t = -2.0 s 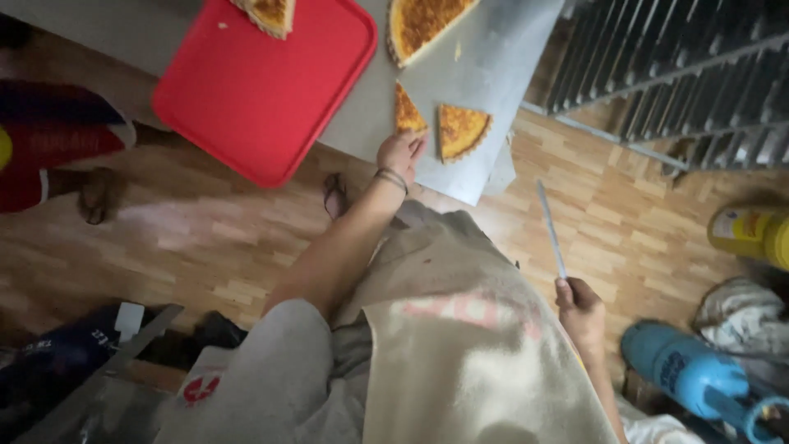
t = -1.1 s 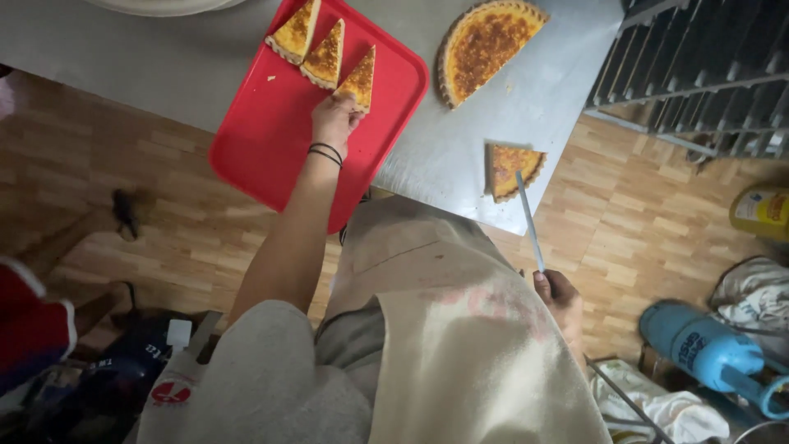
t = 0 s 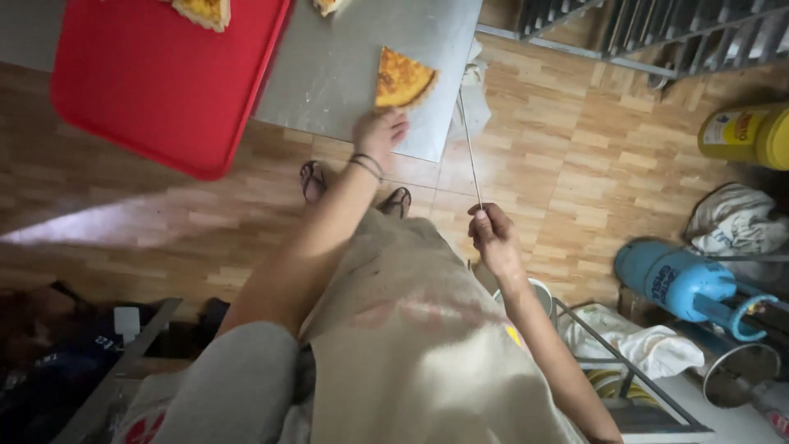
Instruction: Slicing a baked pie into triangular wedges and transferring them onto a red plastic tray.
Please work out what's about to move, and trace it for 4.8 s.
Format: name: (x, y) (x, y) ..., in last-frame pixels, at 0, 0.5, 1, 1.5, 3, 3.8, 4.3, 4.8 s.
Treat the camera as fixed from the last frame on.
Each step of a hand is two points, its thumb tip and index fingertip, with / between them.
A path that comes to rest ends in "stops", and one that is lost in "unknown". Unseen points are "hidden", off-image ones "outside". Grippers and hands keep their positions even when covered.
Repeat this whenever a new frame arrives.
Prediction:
long knife: (471, 150) (404, 92) (394, 89) (392, 91) (392, 96) (397, 104) (397, 100) (397, 114)
left hand: (401, 111)/(394, 111) (393, 102)/(388, 109) (391, 99)/(392, 104) (391, 99)/(395, 106) (389, 101)/(389, 104) (392, 96)/(386, 101) (390, 96)/(386, 103) (391, 103)/(380, 110)
right hand: (480, 212)/(467, 215) (421, 152)/(408, 158) (407, 142)/(398, 153) (404, 143)/(396, 152) (403, 144)/(395, 157) (406, 157)/(401, 175) (405, 146)/(399, 165) (405, 159)/(402, 181)

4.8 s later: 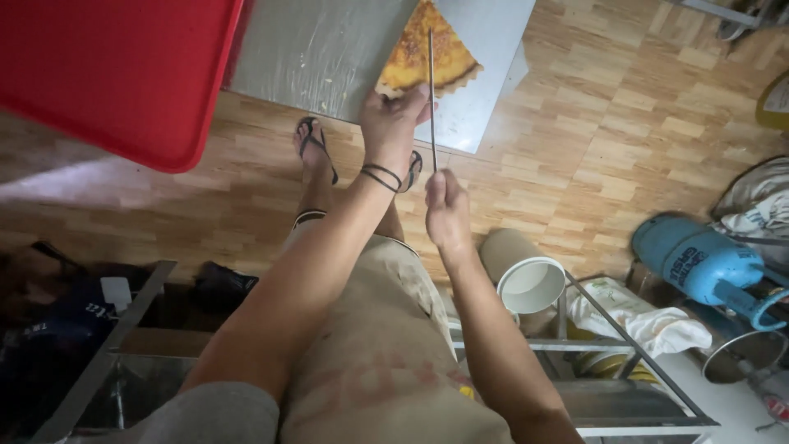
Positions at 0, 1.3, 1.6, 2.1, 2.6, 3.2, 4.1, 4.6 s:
long knife: (433, 104) (436, 79) (438, 80) (438, 80) (437, 80) (436, 97) (460, 143) (438, 95)
left hand: (426, 89)/(411, 100) (432, 91)/(417, 91) (431, 93)/(415, 95) (430, 88)/(414, 94) (431, 91)/(412, 90) (430, 91)/(412, 88) (427, 87)/(403, 80) (434, 92)/(404, 82)
right hand: (440, 167)/(433, 193) (443, 157)/(427, 172) (441, 157)/(424, 172) (442, 158)/(424, 174) (442, 158)/(424, 175) (442, 172)/(425, 188) (454, 219)/(438, 236) (441, 166)/(422, 184)

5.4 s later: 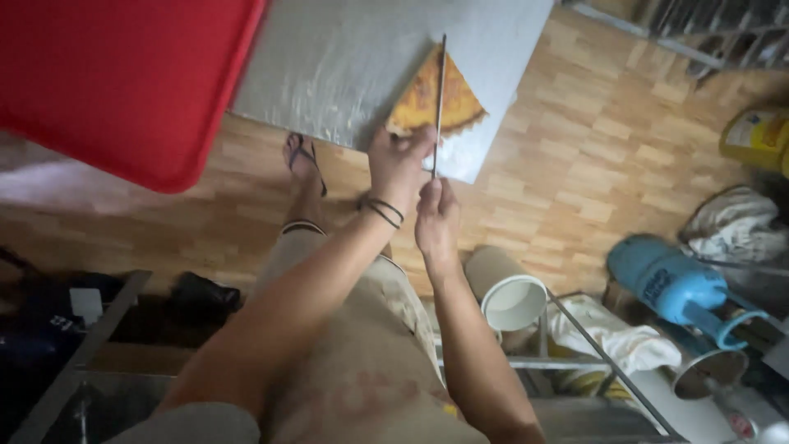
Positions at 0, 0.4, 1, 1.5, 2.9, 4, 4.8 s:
long knife: (439, 109) (439, 111) (433, 168) (443, 117) (437, 106) hidden (482, 242)
triangular pie piece: (436, 97) (437, 96) (437, 95) (438, 93) (437, 97) (442, 101) (459, 103)
left hand: (434, 123)/(413, 120) (432, 123)/(409, 116) (431, 123)/(408, 116) (431, 122)/(411, 111) (435, 123)/(411, 120) (449, 142)/(397, 104) (405, 113)/(396, 110)
right hand: (437, 176)/(421, 191) (434, 184)/(418, 197) (434, 234)/(416, 249) (438, 195)/(416, 208) (438, 174)/(420, 191) (431, 170)/(417, 173) (486, 285)/(470, 294)

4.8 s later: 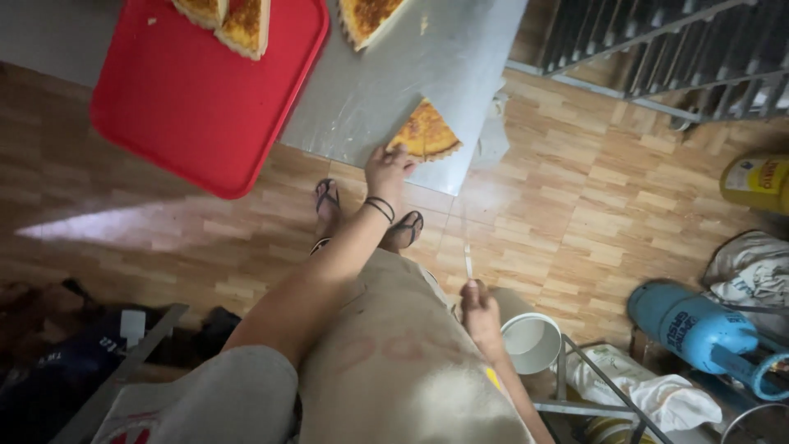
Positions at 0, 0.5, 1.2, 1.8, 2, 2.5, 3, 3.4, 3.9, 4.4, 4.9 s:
long knife: (467, 247) (529, 228) (465, 195) (450, 209) hidden hidden hidden hidden hidden (400, 147) (460, 198)
triangular pie piece: (438, 132) (438, 132) (438, 132) (438, 132) (438, 132) (439, 127) (408, 136) (181, 97) (139, 50) (148, 45) (131, 44)
narrow pie wedge: (409, 133) (332, 110) (286, 45) (284, 47) stops
left hand: (401, 143)/(396, 143) (333, 123)/(324, 124) (292, 59)/(295, 61) (291, 59)/(290, 61) (306, 89)/(300, 89) (450, 147)/(447, 145) (408, 162)/(406, 158) (173, 115)/(178, 109) (125, 61)/(138, 63) (125, 51)/(135, 55) outside
right hand: (472, 282)/(460, 294) (527, 280)/(515, 286) (468, 247)/(459, 253) (450, 254)/(442, 260) (476, 272)/(467, 276) (567, 315)/(553, 324) (573, 288)/(560, 302) (492, 239)/(483, 253) (402, 198)/(397, 215) (409, 211)/(403, 225) (468, 238)/(456, 247)

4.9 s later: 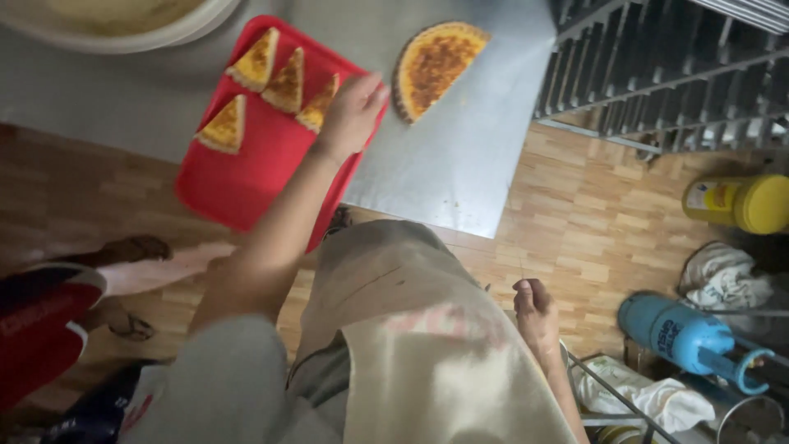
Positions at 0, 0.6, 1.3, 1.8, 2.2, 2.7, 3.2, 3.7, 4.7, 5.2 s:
long knife: (517, 249) (572, 293) (522, 216) (471, 172) stops
half pie: (435, 65) (443, 91) (434, 150) (442, 154) stops
left hand: (383, 91)/(378, 85) (414, 66)/(418, 75) (422, 180)/(429, 181) (465, 183)/(441, 178) (467, 183)/(448, 182) (469, 182)/(454, 185) stops
right hand: (528, 283)/(516, 290) (572, 331)/(558, 342) (534, 265)/(522, 270) (484, 223)/(471, 229) (479, 217)/(465, 225) stops

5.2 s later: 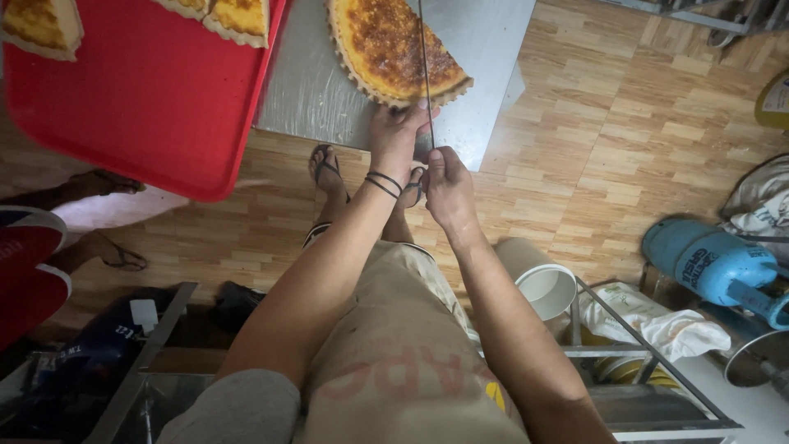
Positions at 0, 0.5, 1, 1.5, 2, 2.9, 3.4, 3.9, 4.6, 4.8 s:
long knife: (427, 76) (426, 75) (427, 94) (447, 168) (427, 100) (430, 119) (428, 81) (428, 101) (427, 98) (430, 76)
right hand: (439, 151)/(422, 161) (440, 151)/(424, 161) (439, 166)/(424, 178) (461, 230)/(442, 239) (442, 173)/(426, 184) (441, 179)/(429, 192) (436, 154)/(425, 170) (436, 169)/(422, 183) (434, 165)/(421, 181) (435, 154)/(423, 171)

